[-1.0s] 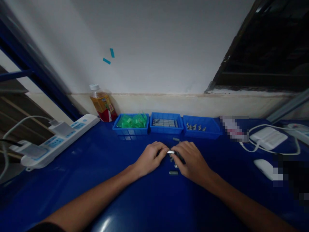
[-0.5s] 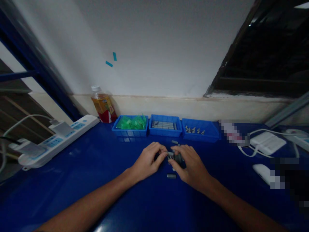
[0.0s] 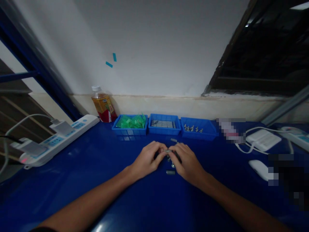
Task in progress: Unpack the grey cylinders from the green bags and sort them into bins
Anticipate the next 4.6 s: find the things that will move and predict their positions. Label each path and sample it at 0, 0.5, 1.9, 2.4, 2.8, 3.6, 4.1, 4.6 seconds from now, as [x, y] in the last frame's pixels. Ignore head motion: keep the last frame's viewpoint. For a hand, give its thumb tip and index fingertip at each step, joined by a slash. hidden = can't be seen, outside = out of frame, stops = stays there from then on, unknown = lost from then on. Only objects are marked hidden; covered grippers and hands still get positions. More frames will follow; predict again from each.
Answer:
grey metal cylinder: [168, 151] [159, 122] [154, 121] hidden hidden hidden hidden hidden
grey metal cylinder: [170, 172] hidden [166, 164] [162, 150] [163, 150] [164, 149] [164, 148] [164, 126]
left hand: [166, 153]/[166, 153] [174, 175]/[177, 159] [170, 168]/[169, 164] [165, 151]/[164, 152] [162, 148]/[163, 150] [163, 154]/[165, 152] [163, 150]/[164, 149] [166, 150]/[165, 142]
right hand: [170, 154]/[169, 154] [161, 123]/[161, 122] [157, 122]/[155, 122] [157, 118]/[157, 121] [166, 156]/[165, 154] [168, 146]/[167, 144] [166, 146]/[167, 146] [164, 127]/[165, 128]

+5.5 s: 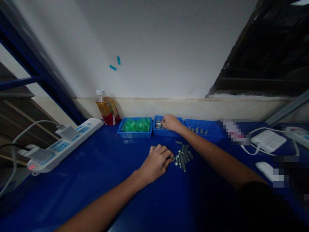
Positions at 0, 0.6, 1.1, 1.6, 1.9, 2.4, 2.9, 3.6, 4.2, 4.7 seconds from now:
small silver metal pin: hidden hidden [171, 151] [199, 129] hidden hidden hidden hidden hidden hidden
small silver metal pin: hidden hidden hidden hidden hidden [177, 151] [178, 152] [178, 152] [204, 132] hidden
left hand: [171, 160]/[173, 159] [163, 155]/[169, 155] [171, 152]/[171, 151] [182, 159]/[183, 152] [177, 158]/[178, 159] [175, 152]/[176, 152] [176, 152]/[171, 157] [174, 153]/[177, 155] [174, 155]/[174, 155] [179, 153]/[176, 155]
right hand: [162, 123]/[163, 124] [160, 123]/[158, 123] [179, 153]/[175, 149] [201, 131]/[201, 133] [201, 135]/[202, 130] [179, 156]/[178, 151] [177, 158]/[177, 156] [180, 157]/[179, 150] [206, 133]/[206, 133] [182, 157]/[178, 155]

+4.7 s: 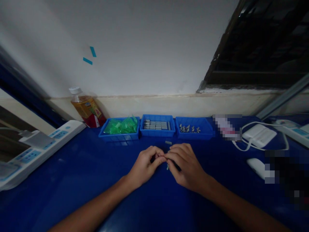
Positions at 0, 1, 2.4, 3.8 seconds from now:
small silver metal pin: [165, 155] [195, 130] hidden hidden
left hand: [165, 157]/[163, 159] [164, 164]/[163, 162] [164, 160]/[166, 153] [163, 161]/[166, 162]
right hand: [169, 161]/[165, 159] [198, 130]/[197, 130] [186, 137]/[188, 134] [187, 138]/[187, 134]

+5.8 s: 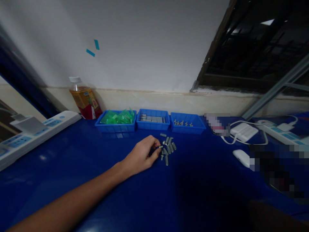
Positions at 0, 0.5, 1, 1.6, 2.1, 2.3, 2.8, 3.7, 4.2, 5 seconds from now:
small silver metal pin: [161, 147] [161, 147] [160, 145] [171, 133] [181, 126] hidden hidden hidden hidden hidden
small silver metal pin: hidden hidden hidden hidden hidden hidden [160, 149] [181, 125] hidden hidden
left hand: [159, 149]/[158, 150] [159, 151]/[159, 150] [158, 147]/[158, 149] [159, 150]/[163, 145] [157, 157]/[163, 154] [160, 158]/[161, 157] [159, 149]/[159, 145] [164, 159]/[163, 161] [165, 158]/[157, 150] [162, 147]/[160, 155]

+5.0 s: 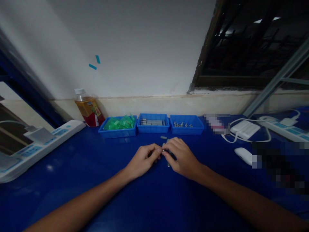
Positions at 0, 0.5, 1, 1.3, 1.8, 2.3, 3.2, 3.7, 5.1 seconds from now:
small silver metal pin: [163, 151] [186, 125] hidden hidden hidden hidden hidden hidden hidden
grey metal cylinder: hidden hidden [163, 151] [163, 150] [162, 148] [161, 148] [151, 138] [149, 118] hidden
left hand: [162, 149]/[161, 157] [164, 163]/[169, 158] [159, 150]/[159, 152] [161, 152]/[162, 150] [161, 150]/[162, 150] [158, 149]/[159, 150] [148, 137]/[150, 145] [151, 139]/[155, 141] [156, 146]/[157, 145]
right hand: [164, 153]/[162, 152] [187, 125]/[189, 127] [165, 155]/[162, 153] [166, 152]/[163, 150] [166, 150]/[165, 150] [154, 124]/[156, 126] [152, 140]/[150, 137] [151, 118]/[149, 118] [162, 143]/[158, 141]

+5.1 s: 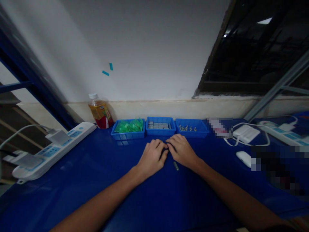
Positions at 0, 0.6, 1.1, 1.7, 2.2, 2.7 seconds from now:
grey metal cylinder: hidden hidden hidden hidden [172, 138] [168, 143]
left hand: [166, 149]/[167, 148] [161, 127]/[153, 128] [161, 128]/[152, 127] [170, 140]/[177, 135] [172, 140]/[172, 138] [170, 142]/[165, 149]
right hand: [171, 146]/[167, 144] [171, 151]/[168, 149] [171, 151]/[169, 152] [175, 138]/[173, 140] [175, 138]/[172, 140] [170, 147]/[169, 146]

